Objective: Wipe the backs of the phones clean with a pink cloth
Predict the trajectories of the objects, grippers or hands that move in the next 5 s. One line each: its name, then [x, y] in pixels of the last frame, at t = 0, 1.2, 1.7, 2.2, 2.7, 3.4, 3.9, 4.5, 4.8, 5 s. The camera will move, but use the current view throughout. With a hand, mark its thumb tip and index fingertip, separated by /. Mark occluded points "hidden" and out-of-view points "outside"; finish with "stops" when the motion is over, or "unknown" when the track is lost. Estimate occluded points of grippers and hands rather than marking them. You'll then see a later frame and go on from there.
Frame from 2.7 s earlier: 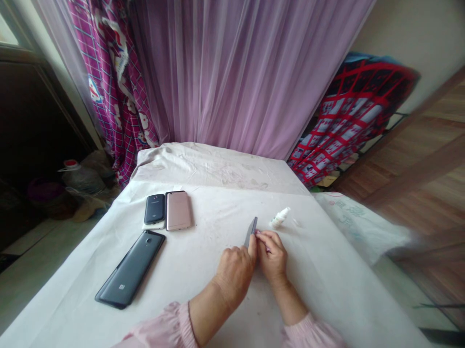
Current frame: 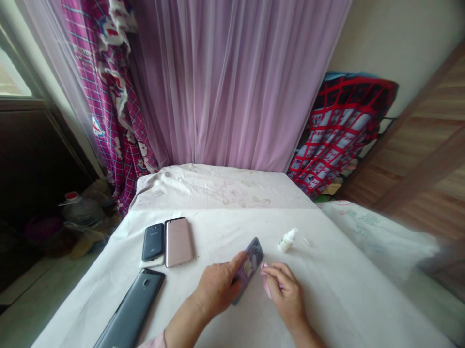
pink cloth: [266, 281] [272, 286] [273, 285] [276, 284] [274, 282] [264, 274] [261, 272] [265, 271] [256, 276] [270, 270]
left hand: [234, 282]/[244, 254] [249, 304]/[239, 264] [253, 300]/[241, 264] [249, 296]/[242, 263] [249, 296]/[242, 263] [230, 293]/[224, 261] [226, 297]/[224, 261] stops
right hand: [271, 273]/[262, 271] [273, 272]/[265, 272] [275, 272]/[267, 270] [279, 273]/[270, 271] [278, 273]/[269, 270] [270, 277]/[260, 273] [264, 279]/[255, 278] [267, 277]/[258, 277] [260, 284]/[251, 283] [271, 276]/[262, 276]

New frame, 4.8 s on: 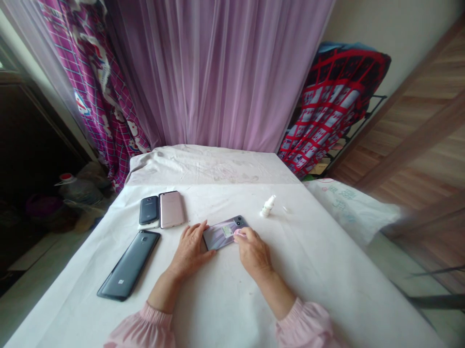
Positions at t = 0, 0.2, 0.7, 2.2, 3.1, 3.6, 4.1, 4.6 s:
pink cloth: [238, 234] [249, 229] [251, 233] [245, 219] [245, 221] [246, 220] [250, 231] [249, 231]
right hand: [240, 239]/[233, 239] [249, 233]/[243, 235] [253, 236]/[246, 237] [245, 221]/[241, 223] [248, 222]/[242, 225] [246, 221]/[241, 223] [252, 229]/[245, 229] [248, 227]/[246, 224]

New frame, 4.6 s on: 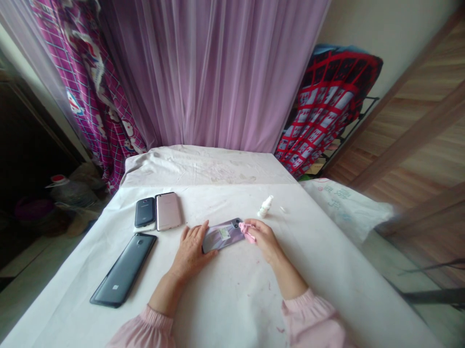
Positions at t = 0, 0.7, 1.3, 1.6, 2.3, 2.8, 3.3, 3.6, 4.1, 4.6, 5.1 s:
pink cloth: [247, 232] [238, 232] [230, 223] [236, 219] [239, 221] hidden hidden hidden [229, 237] [227, 229] [230, 231]
right hand: [246, 228]/[244, 224] [241, 234]/[234, 235] [231, 223]/[228, 226] [238, 219]/[234, 223] [240, 221]/[236, 223] [224, 226]/[217, 227] [227, 224]/[221, 225] [226, 227]/[219, 227] [231, 240]/[223, 240] [229, 227]/[222, 227] [233, 232]/[225, 232]

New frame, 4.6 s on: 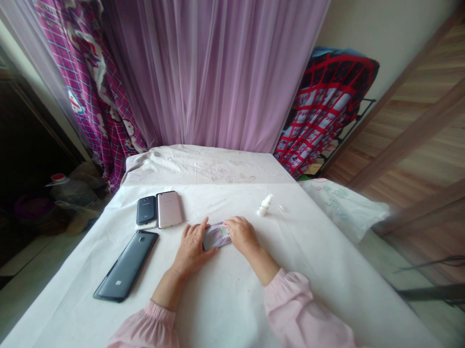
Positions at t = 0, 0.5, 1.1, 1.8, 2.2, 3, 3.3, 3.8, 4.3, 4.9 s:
pink cloth: [227, 226] [231, 228] [223, 230] [221, 232] [219, 234] [211, 237] [224, 239] [246, 229] [244, 229] [243, 225]
left hand: [212, 246]/[210, 218] [213, 246]/[210, 218] [212, 247]/[209, 218] [211, 247]/[208, 218] [210, 247]/[207, 217] [209, 247]/[201, 216] [206, 249]/[200, 217] [205, 252]/[199, 221] [206, 253]/[199, 221] [204, 256]/[199, 232]
right hand: [229, 225]/[223, 225] [233, 230]/[226, 230] [224, 234]/[217, 234] [223, 235]/[214, 233] [221, 236]/[213, 236] [214, 240]/[206, 240] [228, 242]/[218, 242] [252, 231]/[242, 228] [249, 227]/[241, 222] [246, 228]/[240, 222]

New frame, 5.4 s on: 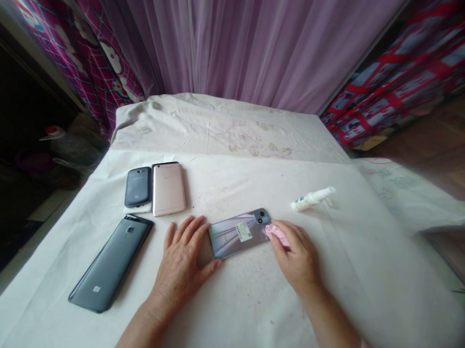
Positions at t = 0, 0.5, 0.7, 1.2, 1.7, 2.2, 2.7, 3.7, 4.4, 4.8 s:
shiny lavender phone with a sticker: [237, 234] [250, 239] [254, 243] [264, 248] [266, 250] [263, 246] [263, 247] [256, 256] [260, 257] [261, 260]
pink cloth: [276, 234] [274, 232] [269, 234] [258, 236] [279, 233] [274, 220] [268, 209] [242, 209] [251, 209] [277, 220]
right hand: [273, 234]/[269, 226] [280, 232]/[272, 229] [274, 235]/[265, 233] [262, 240]/[254, 240] [284, 233]/[276, 233] [273, 218]/[269, 220] [265, 207]/[260, 207] [240, 210]/[236, 213] [251, 207]/[246, 210] [286, 206]/[273, 202]

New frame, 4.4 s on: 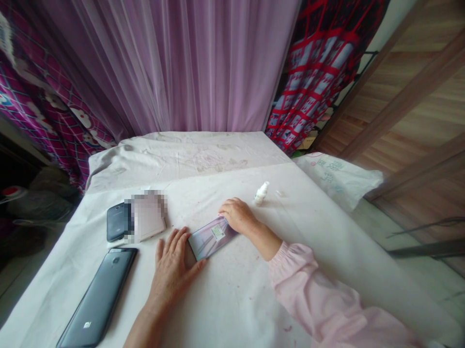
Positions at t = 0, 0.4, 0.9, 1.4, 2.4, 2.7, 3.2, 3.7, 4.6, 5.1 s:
shiny lavender phone with a sticker: [212, 236] [213, 237] [213, 246] [194, 302] hidden hidden hidden hidden hidden hidden
pink cloth: [222, 215] [238, 215] [235, 220] [218, 231] [207, 246] [208, 245] [208, 234] [207, 240] [209, 250] [208, 249]
left hand: [199, 256]/[191, 235] [198, 257]/[191, 234] [196, 254]/[190, 233] [218, 253]/[206, 234] [205, 238]/[203, 238] [202, 236]/[198, 238] [190, 218]/[191, 214] [194, 221]/[189, 222] [189, 258]/[192, 245] [194, 253]/[196, 244]
right hand: [221, 213]/[218, 216] [239, 203]/[234, 204] [235, 211]/[232, 208] [223, 219]/[222, 221] [214, 236]/[211, 226] [223, 227]/[217, 229] [226, 205]/[223, 208] [225, 210]/[223, 214] [229, 243]/[220, 246] [227, 244]/[218, 246]

